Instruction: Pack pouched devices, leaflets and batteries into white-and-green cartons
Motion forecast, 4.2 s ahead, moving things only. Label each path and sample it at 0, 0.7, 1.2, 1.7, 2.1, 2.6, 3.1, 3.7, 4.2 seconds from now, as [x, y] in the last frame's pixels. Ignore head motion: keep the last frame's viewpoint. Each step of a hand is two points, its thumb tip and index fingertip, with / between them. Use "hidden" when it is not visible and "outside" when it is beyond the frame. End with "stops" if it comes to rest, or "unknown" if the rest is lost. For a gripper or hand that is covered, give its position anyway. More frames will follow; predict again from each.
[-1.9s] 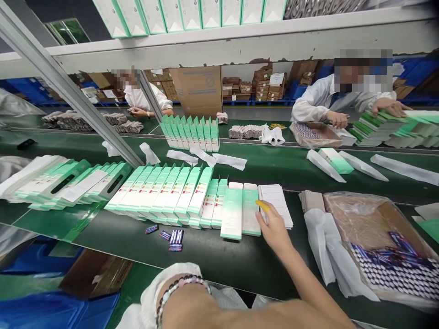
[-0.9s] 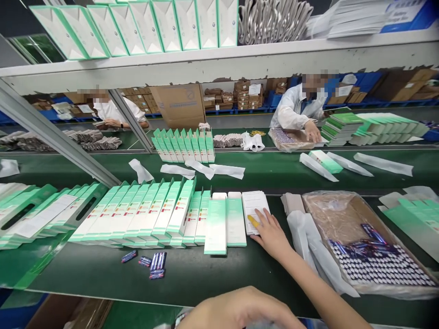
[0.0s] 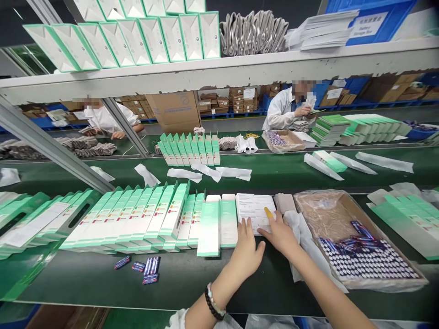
stack of white leaflets: [256, 211] [271, 210] [261, 210] [262, 212] [263, 208] [266, 210] stops
green booklet: hidden hidden [241, 213] [241, 214] [240, 214] [241, 217] [248, 247] [241, 283] [239, 260]
left hand: [261, 243]/[248, 219] [260, 239]/[254, 222] [270, 251]/[261, 221] [254, 239]/[248, 220] [254, 236]/[253, 221] [249, 229]/[253, 223] [256, 264]/[252, 241] [228, 273]/[229, 277] [227, 250]/[235, 239]
right hand: [262, 226]/[268, 208] [277, 211]/[279, 196] [268, 209]/[267, 203] [269, 216]/[266, 203] [259, 224]/[258, 211] [255, 225]/[252, 217] [257, 223]/[253, 218] [282, 291]/[254, 264] [250, 293]/[244, 285]

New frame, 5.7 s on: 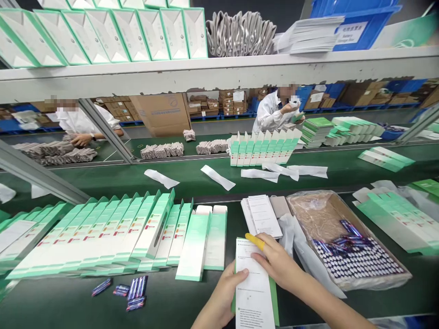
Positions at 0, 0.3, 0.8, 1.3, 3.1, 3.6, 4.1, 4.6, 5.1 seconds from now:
green booklet: [264, 288] [261, 284] [258, 285] [260, 286] hidden [290, 315] [279, 320] [236, 260] [249, 261]
white printed leaflet: [252, 286] [248, 285] [245, 285] [248, 285] hidden [277, 309] [273, 313] [232, 267] [229, 247]
grey fabric pouch: [279, 207] [279, 207] [278, 206] [281, 205] hidden [265, 302] [263, 307] [234, 261] hidden
device in white sleeve: [217, 177] [217, 177] [217, 177] [217, 177] [252, 165] [268, 259] [256, 267] [252, 271] [239, 276]
left hand: [251, 269]/[252, 260] [245, 269]/[246, 263] [243, 273]/[245, 266] [243, 268]/[245, 263] unknown
right hand: [255, 252]/[247, 240] [279, 204]/[277, 195] [280, 207]/[277, 198] [285, 201]/[283, 195] [244, 163]/[247, 161] [256, 208]/[259, 209] [255, 241]/[247, 235] [262, 234]/[258, 219] [244, 247]/[246, 226]

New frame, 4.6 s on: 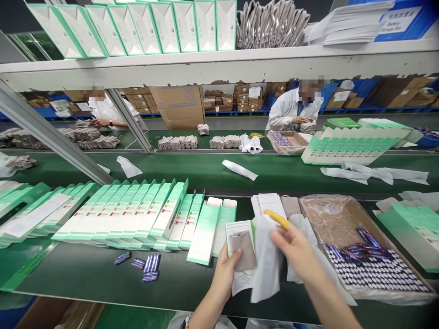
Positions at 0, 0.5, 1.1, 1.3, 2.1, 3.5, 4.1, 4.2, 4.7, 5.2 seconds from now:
green booklet: [244, 249] [257, 253] [259, 246] [258, 243] [272, 216] hidden hidden hidden hidden hidden
white printed leaflet: [241, 255] [239, 237] hidden hidden hidden hidden hidden hidden hidden hidden
device in white sleeve: [265, 257] [250, 262] [262, 256] [262, 254] [280, 229] [254, 264] [260, 261] [260, 260] [254, 260] hidden
white-and-green carton: [204, 232] [204, 232] [204, 232] [208, 228] [239, 253] [254, 260] [258, 259] stops
blue batteries: hidden hidden hidden hidden hidden hidden [336, 247] [337, 240] [258, 258] hidden
left hand: [241, 246]/[239, 235] [240, 241]/[242, 231] [244, 259]/[232, 225] [214, 228]/[201, 206] [236, 265]/[244, 234] [265, 269]/[259, 247] [267, 274]/[256, 247] [267, 275]/[256, 248] [271, 273]/[261, 247] [268, 270]/[264, 250]
right hand: [273, 227]/[269, 214] [253, 239]/[256, 220] [262, 233]/[261, 224] [266, 227]/[264, 219] [276, 211]/[273, 203] [255, 268]/[251, 259] [334, 245]/[337, 250] [332, 240]/[336, 243] [268, 264]/[257, 259] [273, 278]/[256, 270]

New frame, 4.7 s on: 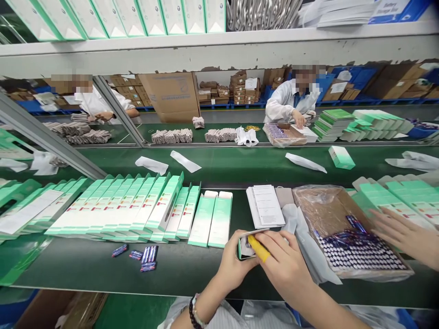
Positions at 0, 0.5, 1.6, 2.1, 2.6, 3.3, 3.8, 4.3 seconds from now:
white-and-green carton: [250, 246] [249, 246] [258, 247] [253, 248] [254, 249] [280, 172] [273, 152] [279, 151]
left hand: [263, 258]/[254, 235] [260, 256]/[256, 238] [248, 256]/[253, 251] [253, 259]/[253, 257] [252, 263]/[256, 260] [212, 252]/[215, 240] unknown
right hand: [259, 250]/[249, 246] [264, 263]/[248, 256] [261, 239]/[256, 236] [262, 256]/[253, 238] [268, 258]/[254, 248] [297, 178]/[307, 167] [279, 153]/[280, 155] [292, 171]/[300, 180]

